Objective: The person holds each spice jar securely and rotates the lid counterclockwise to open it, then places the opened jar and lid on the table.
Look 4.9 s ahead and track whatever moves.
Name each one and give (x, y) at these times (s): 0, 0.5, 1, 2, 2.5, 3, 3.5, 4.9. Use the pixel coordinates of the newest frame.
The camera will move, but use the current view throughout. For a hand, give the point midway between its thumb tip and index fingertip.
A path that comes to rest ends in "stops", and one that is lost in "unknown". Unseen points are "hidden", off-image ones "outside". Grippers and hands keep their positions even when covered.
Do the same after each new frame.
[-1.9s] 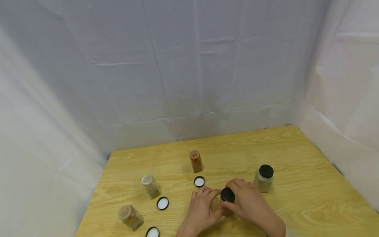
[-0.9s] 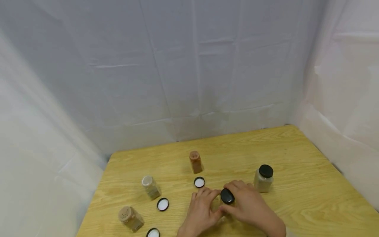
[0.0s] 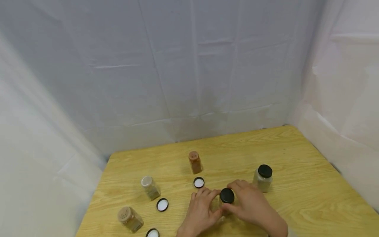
black lid of the yellow spice jar: (227, 196) (227, 195) (227, 195) (227, 195) (226, 196) (229, 198) (239, 207) (233, 223)
right hand: (218, 195) (217, 192) (220, 195) (222, 195) (216, 194) (217, 194) (227, 206) (229, 219)

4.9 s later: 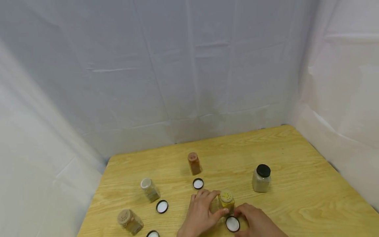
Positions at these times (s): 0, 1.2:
left hand: (219, 198) (248, 173)
right hand: (229, 220) (251, 168)

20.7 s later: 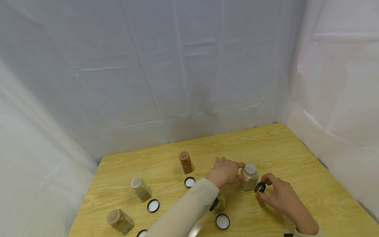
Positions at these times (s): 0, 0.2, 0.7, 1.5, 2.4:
black lid of the pale gray spice jar: hidden (260, 188) (259, 192) (259, 194) (260, 196)

